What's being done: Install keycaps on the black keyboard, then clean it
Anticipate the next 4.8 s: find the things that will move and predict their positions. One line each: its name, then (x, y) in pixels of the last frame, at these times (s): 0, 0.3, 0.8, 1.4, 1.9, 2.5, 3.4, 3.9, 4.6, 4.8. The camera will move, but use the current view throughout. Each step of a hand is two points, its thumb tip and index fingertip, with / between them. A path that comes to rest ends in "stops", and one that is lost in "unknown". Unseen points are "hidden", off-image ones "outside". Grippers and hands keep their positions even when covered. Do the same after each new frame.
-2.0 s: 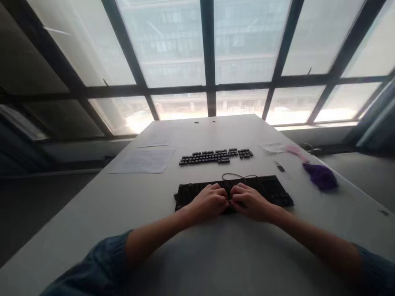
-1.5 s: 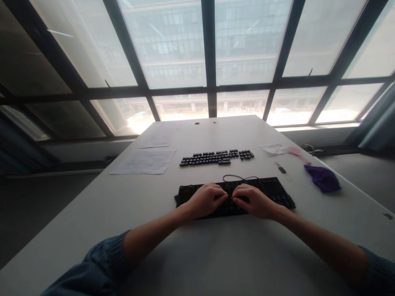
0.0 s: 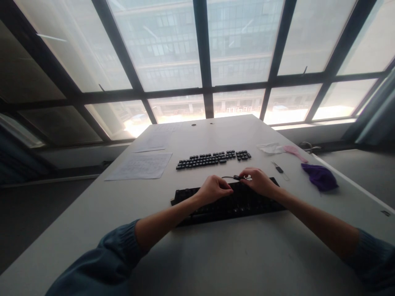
black keycap: (232, 192) (236, 202) (236, 206) (235, 208) hidden hidden hidden hidden hidden hidden
black keycap: (236, 178) (242, 190) (242, 192) (241, 198) (240, 202) (243, 205) (244, 207) hidden hidden hidden
left hand: (233, 192)/(231, 192) (236, 202)/(234, 203) (236, 207)/(235, 207) (238, 210)/(234, 212) (236, 204)/(235, 206) (239, 211)/(244, 208) (240, 212)/(243, 208) (230, 195)/(235, 190) (178, 169)/(178, 167) (178, 170)/(180, 167)
right hand: (242, 180)/(239, 179) (248, 194)/(245, 192) (248, 196)/(245, 195) (247, 199)/(244, 199) (245, 203)/(243, 204) (247, 205)/(249, 210) (249, 204)/(253, 210) (250, 196)/(250, 202) (191, 166)/(190, 168) (184, 168)/(184, 169)

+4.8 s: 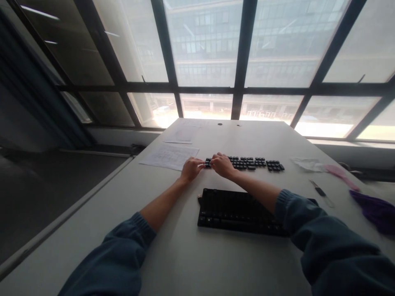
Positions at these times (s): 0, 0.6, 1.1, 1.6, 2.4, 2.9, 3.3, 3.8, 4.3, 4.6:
black keycap: (203, 166) (206, 168) (206, 204) (205, 205) (206, 209) (206, 212) (205, 213) hidden hidden hidden
black keycap: hidden (211, 167) (212, 204) (211, 205) (211, 208) (211, 210) (211, 211) hidden hidden hidden
left hand: (205, 166)/(206, 164) (205, 168)/(206, 167) (206, 204)/(207, 203) (205, 207)/(207, 205) (206, 210)/(210, 210) (206, 211)/(206, 216) (206, 209)/(205, 215) (208, 174)/(210, 172) (214, 168)/(216, 168) (215, 168)/(216, 169)
right hand: (211, 165)/(210, 166) (213, 167)/(212, 169) (214, 206)/(212, 207) (214, 206)/(211, 208) (214, 210)/(213, 212) (213, 212)/(211, 213) (213, 212)/(213, 216) (227, 175)/(225, 174) (219, 167)/(217, 168) (218, 167)/(217, 171)

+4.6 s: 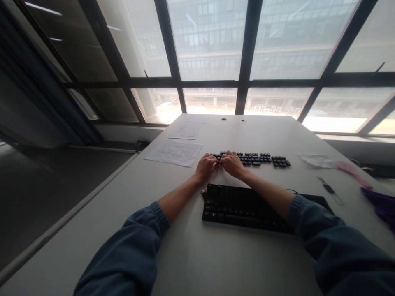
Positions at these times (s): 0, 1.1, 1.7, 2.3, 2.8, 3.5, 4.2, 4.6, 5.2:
black keycap: (218, 164) (223, 201) (224, 205) (224, 206) (224, 206) (224, 206) hidden hidden hidden
black keycap: (221, 164) (227, 202) (227, 205) (228, 206) (228, 206) (228, 206) hidden hidden hidden
black keycap: hidden hidden hidden hidden hidden hidden hidden (225, 162) (228, 173)
black keycap: hidden hidden hidden hidden hidden hidden hidden (228, 163) (233, 176)
left hand: (219, 164)/(220, 165) (223, 202)/(225, 203) (224, 205)/(224, 207) (223, 205)/(224, 208) (224, 207)/(224, 210) (224, 204)/(224, 209) (224, 161)/(225, 160) (225, 164)/(226, 165) (226, 174)/(227, 172)
right hand: (222, 163)/(221, 166) (229, 203)/(227, 204) (229, 204)/(229, 207) (231, 206)/(230, 211) (231, 207)/(231, 210) (231, 208)/(230, 211) (232, 162)/(231, 164) (228, 163)/(228, 165) (235, 177)/(234, 177)

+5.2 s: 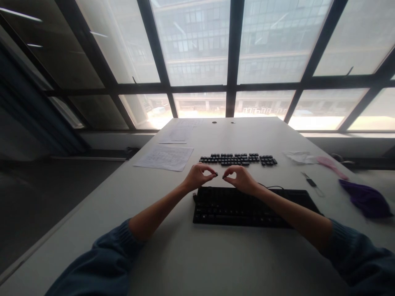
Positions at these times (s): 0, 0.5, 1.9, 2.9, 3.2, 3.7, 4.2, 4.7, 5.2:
black keycap: (217, 175) (222, 203) (224, 206) (225, 208) (224, 208) hidden hidden hidden hidden
black keycap: (223, 178) (228, 204) (227, 206) (228, 207) (228, 208) hidden hidden hidden hidden
black keycap: hidden hidden hidden hidden hidden hidden (222, 163) (221, 168) (235, 202)
black keycap: hidden hidden hidden hidden hidden hidden (225, 163) (227, 170) (239, 202)
left hand: (216, 176)/(216, 174) (221, 203)/(223, 202) (222, 207)/(223, 209) (224, 207)/(220, 213) (224, 208)/(219, 214) (220, 170)/(221, 170) (223, 165)/(223, 166) (222, 168)/(221, 167) (236, 202)/(236, 203)
right hand: (224, 178)/(223, 178) (231, 204)/(229, 204) (230, 207)/(228, 209) unknown

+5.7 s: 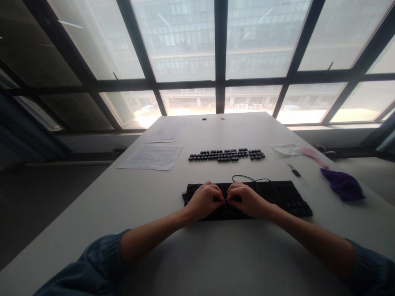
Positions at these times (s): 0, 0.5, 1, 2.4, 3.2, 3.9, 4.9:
black keycap: hidden hidden hidden (220, 165) (233, 199) (234, 202) (234, 203)
black keycap: hidden hidden hidden (224, 166) (237, 200) (238, 201) (238, 203)
left hand: (225, 203)/(224, 204) (226, 204)/(223, 208) (226, 205)/(223, 209) (221, 164)/(220, 165) (234, 199)/(234, 200) (237, 202)/(234, 207) (236, 203)/(233, 210)
right hand: (230, 201)/(229, 204) (228, 202)/(231, 207) (229, 202)/(231, 208) (225, 166)/(225, 167) (240, 200)/(239, 201) (240, 201)/(242, 206) (240, 201)/(242, 206)

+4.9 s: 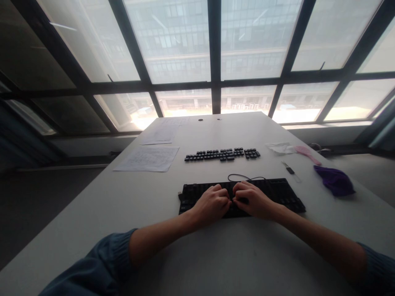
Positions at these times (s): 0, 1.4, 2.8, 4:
black keycap: hidden (221, 159) (241, 197) (239, 201)
black keycap: hidden (224, 159) (245, 197) (244, 199)
left hand: (231, 202)/(229, 209) (220, 160)/(221, 164) (241, 200)/(244, 198) (237, 202)/(241, 186)
right hand: (236, 200)/(237, 205) (225, 160)/(225, 163) (245, 198)/(245, 199) (248, 199)/(246, 202)

